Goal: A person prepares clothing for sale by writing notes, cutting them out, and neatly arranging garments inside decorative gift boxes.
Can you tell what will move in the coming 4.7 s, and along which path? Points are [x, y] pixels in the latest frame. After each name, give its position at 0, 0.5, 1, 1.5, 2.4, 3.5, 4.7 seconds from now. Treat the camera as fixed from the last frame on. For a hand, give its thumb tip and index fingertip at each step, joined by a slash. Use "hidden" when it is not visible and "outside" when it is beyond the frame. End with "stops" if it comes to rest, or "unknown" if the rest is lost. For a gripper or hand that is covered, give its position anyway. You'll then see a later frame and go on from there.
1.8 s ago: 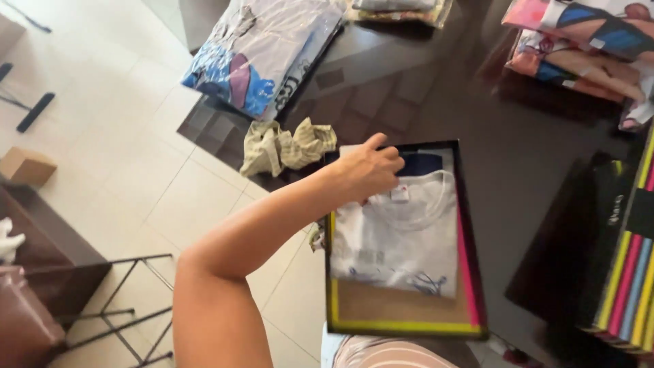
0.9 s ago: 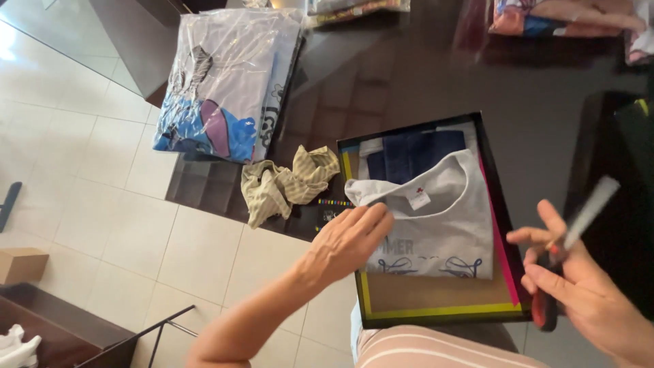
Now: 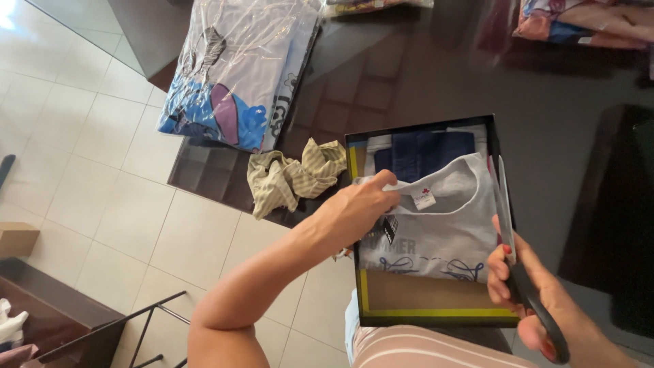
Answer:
black-handled scissors: [514, 261] [504, 267] [495, 260] [491, 261] [424, 184] [476, 224] [459, 243]
black Lourdes barcode tag: [388, 227] [399, 218] [396, 219] [392, 221] [402, 211] [408, 219] [414, 219]
black George tag with striped edges: [351, 225] [368, 234] hidden hidden [359, 228] [383, 224] [388, 229]
left hand: [373, 208]/[384, 213] [367, 199]/[392, 196] [370, 201]/[387, 206] [396, 208]/[387, 206] [398, 194]/[392, 187] [391, 185]/[394, 182] [402, 191]/[417, 178]
right hand: [541, 337]/[493, 222] [490, 331]/[487, 237] [484, 328]/[481, 233] [474, 310]/[477, 229] [396, 231]/[436, 161] [448, 279]/[474, 199] [446, 288]/[449, 214]

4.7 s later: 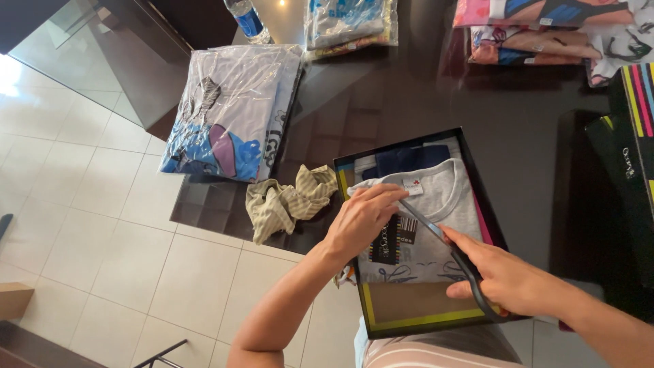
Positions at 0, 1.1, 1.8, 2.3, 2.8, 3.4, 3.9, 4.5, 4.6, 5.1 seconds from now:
black-handled scissors: [453, 250] [432, 191] [415, 184] [422, 184] [397, 181] [411, 186] [430, 193] stops
black Lourdes barcode tag: [407, 229] [405, 214] [395, 221] [404, 224] [396, 224] [406, 231] [420, 236] [420, 239] stops
black George tag with striped edges: [385, 243] [383, 222] hidden hidden hidden [361, 216] [367, 236] [367, 236] [367, 236] hidden
left hand: [394, 206]/[406, 193] [368, 193]/[394, 151] [363, 213]/[397, 160] [373, 205]/[391, 160] [381, 208]/[381, 157] [380, 219]/[372, 154] [337, 138]/[339, 133] [396, 211]/[412, 207] [393, 219]/[402, 212] [403, 216]/[395, 216]
right hand: [446, 295]/[440, 224] [417, 237]/[427, 194] [399, 221]/[411, 180] [409, 225]/[412, 181] [379, 220]/[394, 179] [394, 228]/[401, 185] [408, 232]/[416, 192] stops

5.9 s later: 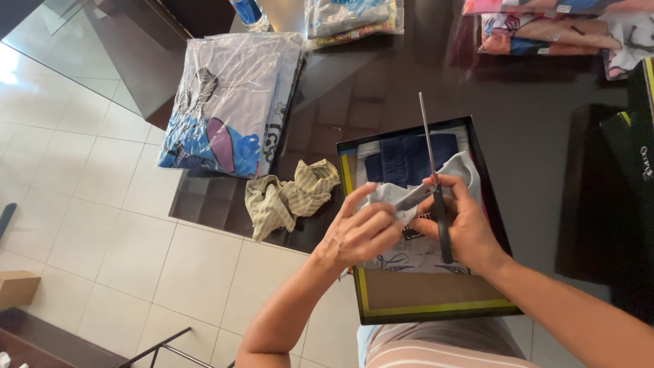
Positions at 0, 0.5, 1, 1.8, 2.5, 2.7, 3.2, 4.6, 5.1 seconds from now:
black-handled scissors: [436, 184] [440, 185] [393, 199] [416, 198] [445, 214] [472, 244] [488, 259] [493, 251] [475, 253]
black Lourdes barcode tag: [413, 231] [424, 225] [418, 227] [406, 219] [400, 209] [395, 209] [400, 210] [407, 209] [410, 206]
left hand: [402, 220]/[397, 228] [359, 184]/[376, 174] [396, 212]/[407, 199] [386, 210]/[395, 197] [383, 192]/[395, 187] [371, 190]/[389, 187] [377, 194]/[396, 187] [383, 192]/[400, 193] [383, 184]/[397, 194]
right hand: [410, 225]/[425, 181] [420, 218]/[431, 181] [407, 224]/[419, 182] [395, 216]/[414, 178] [410, 230]/[424, 187] [461, 271]/[464, 211] [480, 297]/[470, 226] [502, 275]/[476, 200] [501, 249]/[463, 195]

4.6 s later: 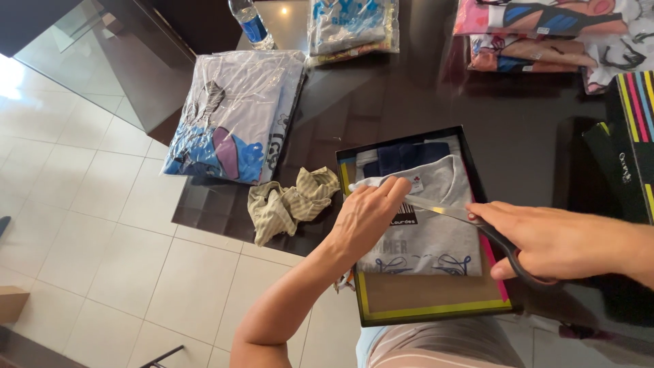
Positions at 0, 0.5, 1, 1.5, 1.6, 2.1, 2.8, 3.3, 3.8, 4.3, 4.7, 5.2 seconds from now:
black-handled scissors: [474, 219] [459, 217] [455, 221] [459, 203] [458, 210] [521, 160] [508, 186] stops
folded grey SUMMER T-shirt: [419, 225] [419, 223] [417, 221] [422, 218] [421, 217] [416, 219] [416, 219] [416, 219] [416, 219] [426, 218] stops
black Lourdes barcode tag: [404, 215] [406, 211] [412, 211] [401, 207] [398, 206] [399, 203] [399, 203] [390, 211] [394, 210] [411, 197] [420, 194] [428, 206]
black gift box with neon trim: [421, 228] [421, 228] [421, 228] [421, 228] [421, 228] [421, 228] [421, 228] [421, 228] [421, 228] [435, 221] stops
left hand: [380, 197]/[396, 197] [381, 189]/[394, 198] [389, 191]/[401, 203] [382, 188]/[389, 191] [374, 190]/[386, 191] [373, 200]/[372, 201] [324, 162]/[329, 159] [327, 149]/[330, 144] [342, 145]/[344, 139] [335, 151]/[340, 144] [352, 193]/[352, 176] [329, 244]/[350, 223]
right hand: [495, 276]/[469, 205] [493, 250]/[457, 201] [454, 273]/[450, 210] [481, 235]/[455, 211] [490, 233]/[454, 218] [521, 216]/[525, 157] [453, 199]/[444, 183] [386, 210]/[389, 202] [387, 201]/[393, 201] [403, 186]/[406, 185] [414, 180]/[417, 179] [430, 192]/[431, 192]

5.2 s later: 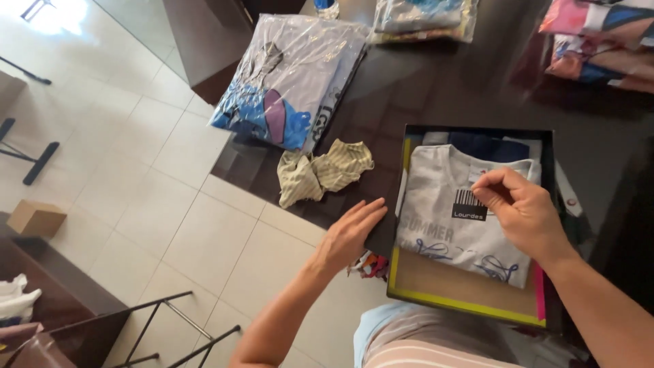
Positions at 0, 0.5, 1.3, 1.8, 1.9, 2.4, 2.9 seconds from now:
left hand: [358, 223]/[384, 208] [376, 226]/[377, 203] [374, 258]/[384, 252] [379, 256]/[382, 254] [378, 255]/[381, 253] [380, 255]/[380, 256] [373, 249]/[380, 253]

